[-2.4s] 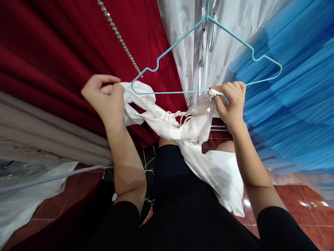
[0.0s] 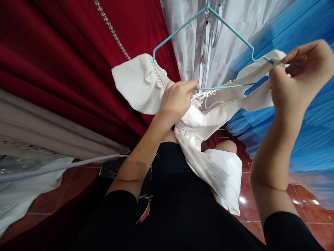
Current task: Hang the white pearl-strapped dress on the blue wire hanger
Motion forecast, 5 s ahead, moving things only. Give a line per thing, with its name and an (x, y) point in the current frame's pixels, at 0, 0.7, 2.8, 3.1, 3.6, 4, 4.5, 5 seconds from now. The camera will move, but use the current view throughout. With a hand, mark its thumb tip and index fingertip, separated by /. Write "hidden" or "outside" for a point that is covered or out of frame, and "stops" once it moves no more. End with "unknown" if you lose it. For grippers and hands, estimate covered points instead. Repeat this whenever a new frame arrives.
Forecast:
white pearl-strapped dress: (198, 125) (197, 131) (194, 130) (194, 132) (199, 136) (194, 136) (184, 134) (188, 137)
blue wire hanger: (205, 59) (213, 61) (194, 64) (189, 62) (195, 61) (204, 58) (209, 57) (211, 60)
left hand: (186, 92)/(199, 93) (193, 92)/(202, 92) (191, 89)/(196, 90) (190, 88)/(191, 92) (193, 90)/(196, 91) (184, 99)/(189, 89) (112, 66)/(114, 63) (184, 61)/(183, 62)
right hand: (276, 69)/(283, 65) (226, 73)/(220, 52) unknown

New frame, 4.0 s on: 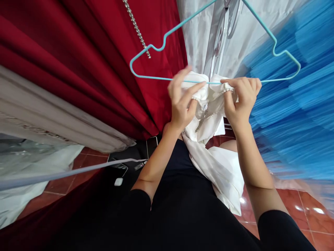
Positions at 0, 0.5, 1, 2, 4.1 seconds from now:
white pearl-strapped dress: (201, 134) (191, 131) (195, 135) (209, 127) (194, 124)
blue wire hanger: (219, 50) (225, 49) (227, 52) (224, 50) (221, 52)
left hand: (194, 95)/(200, 84) (123, 56)/(125, 53) (200, 51)/(197, 53) (200, 87)/(214, 86) (150, 145)/(146, 143)
right hand: (227, 88)/(220, 85) (232, 87)/(226, 85) (234, 88)/(228, 89) (287, 51)/(290, 37) (211, 87)/(212, 85)

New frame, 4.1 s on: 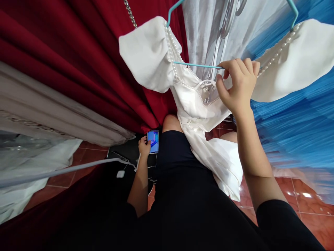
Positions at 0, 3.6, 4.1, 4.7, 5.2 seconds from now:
blue wire hanger: (230, 31) (228, 33) (230, 31) (226, 29) (221, 25)
white charging cable: (78, 167) hidden hidden (142, 136) (145, 143)
right hand: (216, 75)/(216, 72) (217, 74)/(216, 72) (217, 73)/(217, 72) (220, 73)/(216, 63) (218, 63)/(214, 53)

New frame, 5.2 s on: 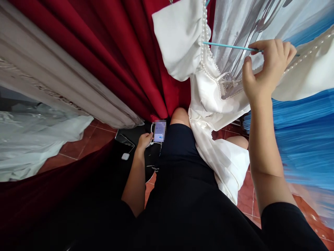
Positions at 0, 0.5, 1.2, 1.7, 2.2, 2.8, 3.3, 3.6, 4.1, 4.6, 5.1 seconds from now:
blue wire hanger: (264, 15) (263, 25) stops
smartphone: (160, 132) (160, 132) (160, 129) (176, 125) (184, 125) (189, 122) (188, 123) (190, 123) (191, 122) (189, 122) (189, 125)
white charging cable: (152, 131) (152, 125) (156, 120) (160, 114) (163, 125) (162, 133) (162, 132) (162, 133) (163, 133) (164, 133) (163, 129)
left hand: (155, 133)/(153, 133) (158, 130)/(154, 129) (161, 125)/(156, 124) (177, 123)/(167, 119) (153, 125)/(155, 127) (187, 142)/(189, 145) (187, 143)/(187, 143) (187, 141)/(186, 147) (187, 139)/(188, 146) (187, 137)/(187, 145) (183, 134)/(176, 120)
right hand: (248, 59)/(247, 48) (172, 116)/(172, 113) (191, 129)/(189, 129) (174, 133)/(174, 124) (185, 133)/(183, 123) (197, 121)/(178, 125) (196, 124)/(178, 125) (197, 122)/(180, 123) (197, 123)/(181, 124) (196, 122)/(180, 123) (195, 125)/(182, 124)

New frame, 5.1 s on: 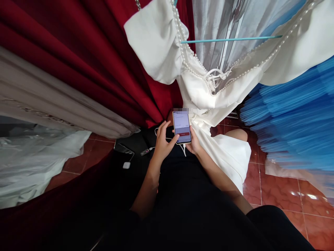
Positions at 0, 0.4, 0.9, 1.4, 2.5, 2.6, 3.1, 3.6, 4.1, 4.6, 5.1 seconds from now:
left hand: (178, 135)/(170, 122) (180, 131)/(172, 118) (180, 130)/(166, 117) (180, 130)/(166, 117) (181, 130)/(168, 117) (183, 132)/(168, 117) (185, 136)/(170, 120) (178, 132)/(168, 120) (181, 132)/(173, 120) unknown

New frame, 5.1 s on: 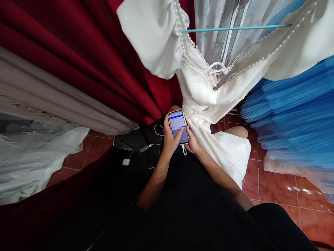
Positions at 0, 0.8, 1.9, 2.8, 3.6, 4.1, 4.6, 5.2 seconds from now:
white pearl-strapped dress: (204, 98) (204, 98) (204, 98) (204, 98) (204, 98) (204, 98) (207, 105) (208, 112)
blue wire hanger: (240, 8) (240, 8) (240, 8) (240, 8) (240, 8) (240, 8) outside outside
smartphone: (178, 128) (180, 126) (176, 128) (162, 128) (156, 126) (151, 125) stops
white charging cable: (157, 132) (157, 132) (157, 132) (146, 155) (135, 166) stops
left hand: (183, 128)/(168, 114) (178, 128)/(168, 117) (178, 132)/(166, 115) (144, 159)/(141, 162) (131, 154)/(130, 153) (154, 113)/(160, 110) (180, 24)/outside (186, 69)/(190, 65)
right hand: (186, 126)/(174, 126) (188, 125)/(176, 126) (184, 126)/(173, 127) (167, 123)/(164, 124) unknown

